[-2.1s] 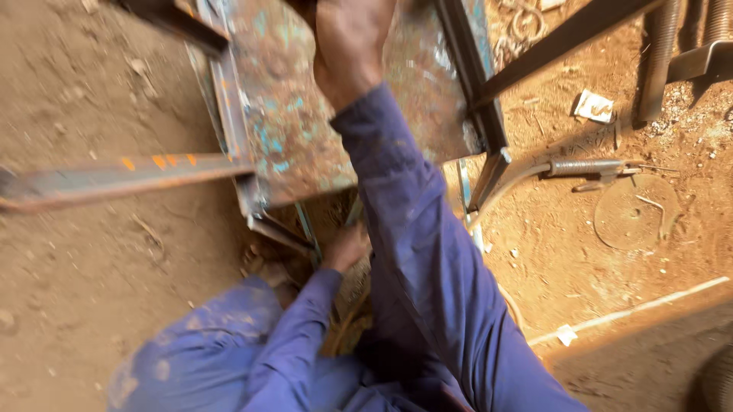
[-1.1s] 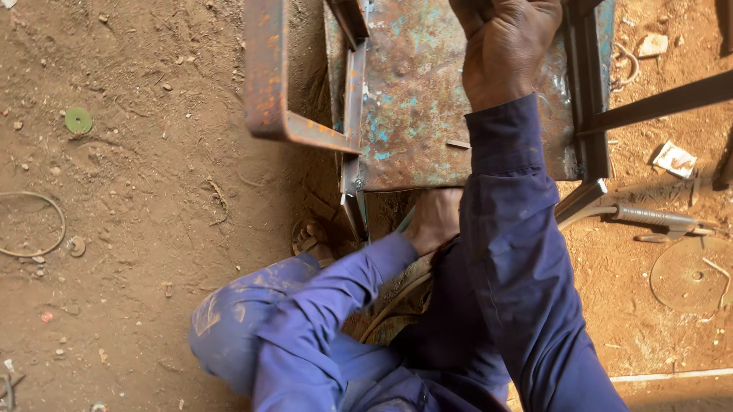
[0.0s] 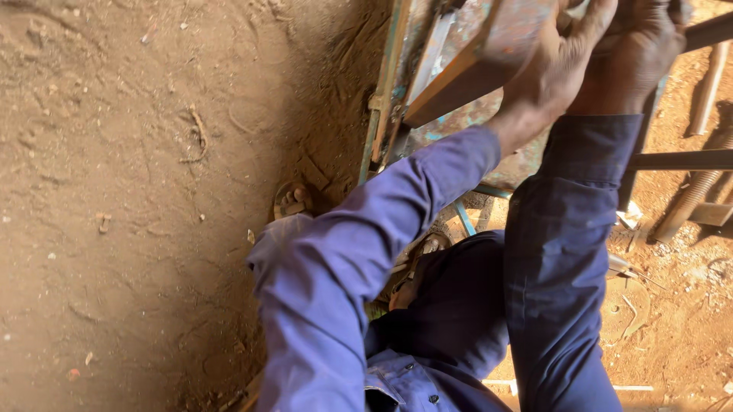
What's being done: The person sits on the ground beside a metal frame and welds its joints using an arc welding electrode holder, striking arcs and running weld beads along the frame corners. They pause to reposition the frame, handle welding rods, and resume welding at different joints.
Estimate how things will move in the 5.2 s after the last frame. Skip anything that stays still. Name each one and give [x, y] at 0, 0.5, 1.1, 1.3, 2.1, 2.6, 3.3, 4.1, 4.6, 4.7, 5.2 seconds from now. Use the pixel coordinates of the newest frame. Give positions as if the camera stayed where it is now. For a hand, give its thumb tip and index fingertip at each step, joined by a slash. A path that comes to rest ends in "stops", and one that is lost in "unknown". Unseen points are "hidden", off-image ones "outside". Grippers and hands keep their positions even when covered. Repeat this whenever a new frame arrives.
welding electrode holder: [619, 265] [619, 265] [619, 265] [619, 265] [620, 258] outside [628, 170] [640, 167] [643, 164] [639, 169] [598, 180]
flat steel crossbar: [701, 32] outside outside outside outside outside outside outside stops
left hand: [605, 2]/[588, 9] outside/[535, 10] outside/[447, 2] outside outside outside/[553, 0] outside/[553, 4] outside/[559, 8] outside/[559, 12] stops
right hand: outside [587, 23]/[595, 7] [574, 262]/[574, 264] [561, 254]/[561, 261] [632, 243]/[638, 250] [694, 401]/[724, 388] [603, 217]/[658, 192] [614, 203]/[677, 186] [612, 205]/[663, 186] [609, 208]/[648, 193] [576, 221]/[614, 203]

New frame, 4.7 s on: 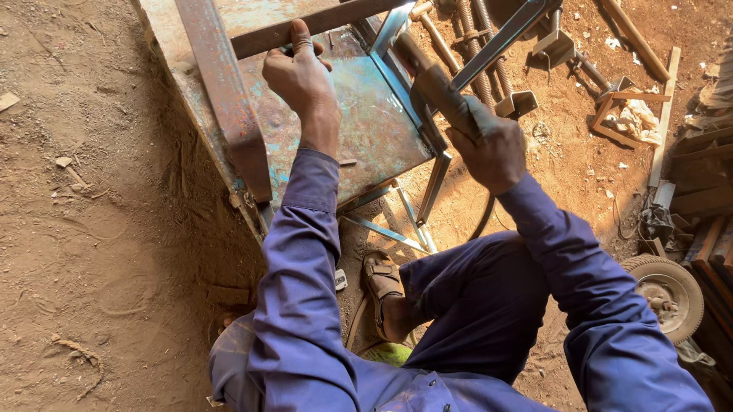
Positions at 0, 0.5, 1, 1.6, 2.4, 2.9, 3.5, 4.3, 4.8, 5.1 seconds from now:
welding electrode holder: [446, 97] [433, 122] [426, 127] [427, 134] [424, 145] [426, 132] [431, 131] [429, 137] [430, 131] [422, 141]
flat steel crossbar: [316, 22] [314, 23] [292, 34] [299, 37] [298, 43] [303, 36] [307, 34] [305, 37] stops
left hand: [298, 19]/[311, 39] [299, 19]/[312, 40] [279, 22]/[293, 45] [285, 28]/[299, 51] [287, 31]/[299, 52] [294, 28]/[306, 50] [294, 23]/[304, 49] [294, 28]/[305, 53] stops
right hand: [448, 131]/[459, 105] [441, 155]/[451, 127] [429, 151]/[435, 131] [434, 162]/[438, 146] [435, 173]/[442, 150] [438, 163]/[446, 144] [440, 158]/[446, 137] [440, 166]/[448, 146] [442, 160]/[443, 143] [434, 172]/[443, 147]

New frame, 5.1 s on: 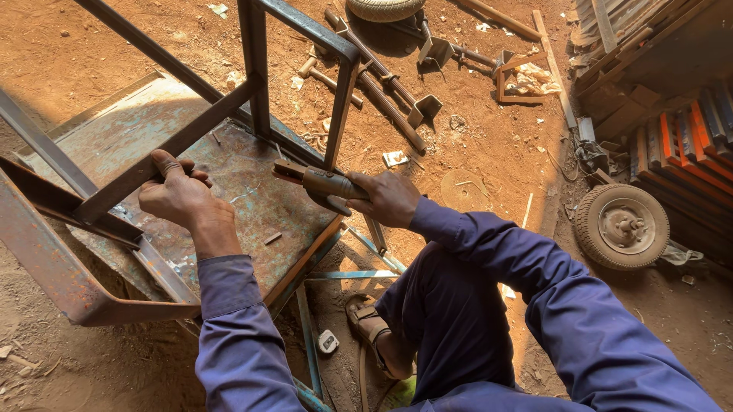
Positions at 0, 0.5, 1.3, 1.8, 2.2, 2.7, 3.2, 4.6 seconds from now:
welding electrode holder: [326, 183] [337, 188] [342, 166] [340, 165] [328, 149] [329, 134] stops
flat steel crossbar: [168, 149] [176, 149] [174, 132] [175, 131] [172, 133] [169, 136] [167, 138] [164, 141]
left hand: [153, 147]/[175, 162] [160, 146]/[176, 157] [168, 124]/[192, 138] [169, 124]/[191, 136] [168, 126]/[190, 138] [168, 128]/[190, 140] stops
right hand: [349, 205]/[350, 179] [359, 203]/[357, 183] [362, 188]/[362, 161] [361, 185]/[361, 155] [351, 175]/[348, 143] [350, 163]/[350, 131] [349, 160]/[347, 126] [345, 157]/[345, 123]

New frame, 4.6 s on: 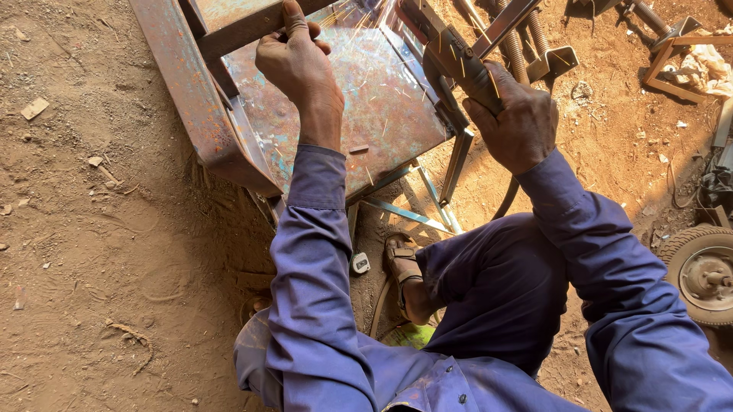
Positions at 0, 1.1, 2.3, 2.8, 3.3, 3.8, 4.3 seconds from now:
welding electrode holder: [460, 62] [489, 73] [332, 80] stops
flat steel crossbar: [284, 13] [293, 12] [275, 19] [272, 25] [275, 29] stops
left hand: [290, 1]/[305, 25] outside/[311, 22] [303, 48]/[305, 23] [307, 46]/[311, 29] [305, 32]/[319, 39] [308, 38]/[323, 43] [313, 37]/[326, 43]
right hand: [464, 102]/[483, 62] [489, 122]/[495, 90] [365, 129]/[361, 74] [362, 133]/[359, 77] stops

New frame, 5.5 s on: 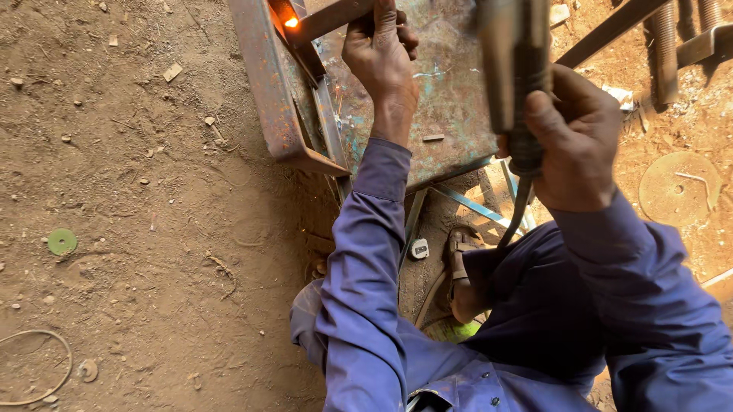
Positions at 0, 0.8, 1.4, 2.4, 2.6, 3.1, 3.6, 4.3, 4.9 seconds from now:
welding electrode holder: [521, 57] [490, 123] [420, 190] [371, 172] [369, 166] [366, 160] [371, 155] [382, 131] [395, 150]
flat steel crossbar: [349, 9] [378, 11] hidden hidden hidden hidden hidden hidden hidden
left hand: outside/[394, 13] [377, 8]/[388, 27] [428, 199]/[418, 185] [383, 237]/[364, 217] [386, 237]/[367, 217] [387, 238]/[363, 213] [394, 230]/[376, 208] [408, 198]/[379, 180] [406, 219]/[386, 197]
right hand: [532, 103]/[515, 90] [492, 164]/[481, 165] [422, 218]/[412, 218] [368, 198]/[358, 187] [370, 193]/[359, 180] [367, 190]/[354, 178] [372, 185]/[369, 184] [389, 145]/[380, 165] [389, 168]/[388, 168]

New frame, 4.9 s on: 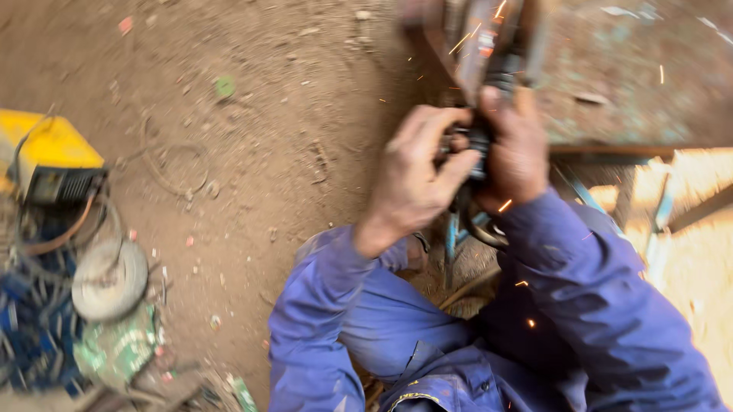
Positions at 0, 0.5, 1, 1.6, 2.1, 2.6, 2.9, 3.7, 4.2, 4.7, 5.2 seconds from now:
welding electrode holder: [504, 63] [487, 64] [486, 66] [481, 62] [492, 30] [529, 44] [668, 26] outside outside outside outside
left hand: [474, 151]/[464, 116] [468, 163]/[458, 123] [462, 163]/[453, 119] [462, 160]/[451, 116] [473, 143]/[460, 100] [478, 156]/[474, 115] [493, 195]/[496, 146] [507, 210]/[523, 160] [492, 236]/[522, 202] [500, 241]/[513, 220] [481, 244]/[516, 207]
right hand: [488, 88]/[488, 90] [473, 96]/[475, 95] [468, 95]/[466, 86] [463, 92]/[459, 84] [474, 74]/[472, 73] [498, 81]/[492, 86] [614, 74]/[596, 78] outside/[724, 41] [718, 49]/outside outside [694, 75]/outside

